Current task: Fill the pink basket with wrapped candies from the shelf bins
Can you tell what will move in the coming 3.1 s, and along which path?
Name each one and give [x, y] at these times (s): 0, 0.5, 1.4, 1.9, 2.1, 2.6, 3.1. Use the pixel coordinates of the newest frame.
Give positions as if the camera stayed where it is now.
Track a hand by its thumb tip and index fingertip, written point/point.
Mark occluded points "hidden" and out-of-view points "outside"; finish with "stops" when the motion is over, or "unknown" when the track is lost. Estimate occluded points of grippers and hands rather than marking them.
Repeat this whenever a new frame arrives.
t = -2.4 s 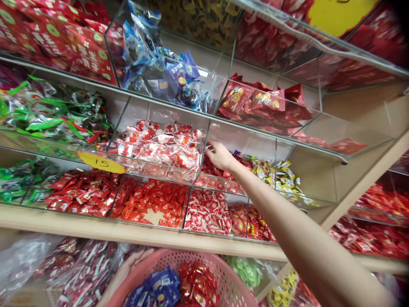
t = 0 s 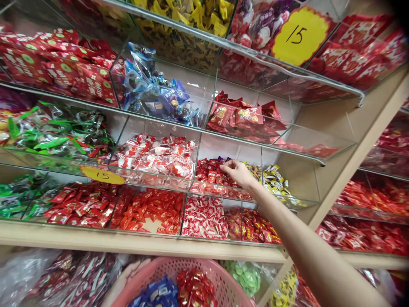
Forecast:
pink perforated plastic basket: [183, 292] [183, 292] [183, 293] [184, 295] [184, 296] outside outside
handful of small red wrapped candies: hidden hidden hidden hidden hidden [208, 174] [222, 162]
right hand: [220, 166]/[223, 169] [215, 170]/[227, 177] [218, 168]/[222, 174] [210, 171]/[217, 174] [205, 172]/[217, 176] [205, 182]/[210, 178] [216, 164]/[221, 162]

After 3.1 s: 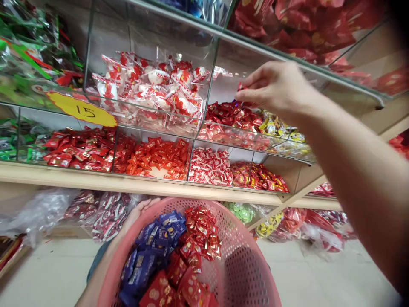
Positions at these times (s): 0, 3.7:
right hand: [235, 95]/[241, 93] [215, 119]/[222, 118]

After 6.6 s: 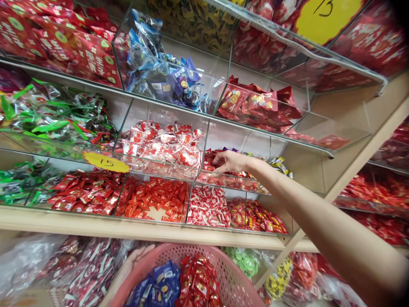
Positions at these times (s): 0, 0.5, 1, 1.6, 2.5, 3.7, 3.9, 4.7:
pink perforated plastic basket: hidden hidden [187, 283] [188, 283] outside outside outside outside
handful of small red wrapped candies: hidden hidden hidden [215, 165] [223, 153] hidden hidden hidden
right hand: [213, 175]/[214, 166] [217, 171]/[223, 169] [209, 176]/[213, 169] [213, 176]/[216, 170] [220, 160]/[224, 158] [208, 276]/[209, 267] [206, 273]/[206, 264] [226, 295]/[224, 286]

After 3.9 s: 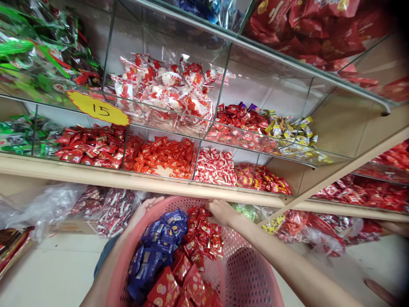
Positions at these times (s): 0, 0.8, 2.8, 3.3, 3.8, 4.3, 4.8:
pink perforated plastic basket: [194, 263] [194, 266] [192, 257] [190, 252] [194, 252] stops
right hand: [209, 219]/[209, 213] [225, 234]/[224, 228] [220, 225]/[221, 218] unknown

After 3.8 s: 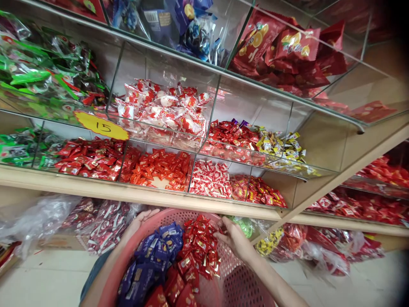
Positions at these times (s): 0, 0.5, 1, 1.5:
pink perforated plastic basket: [188, 269] [188, 267] [188, 267] [187, 253]

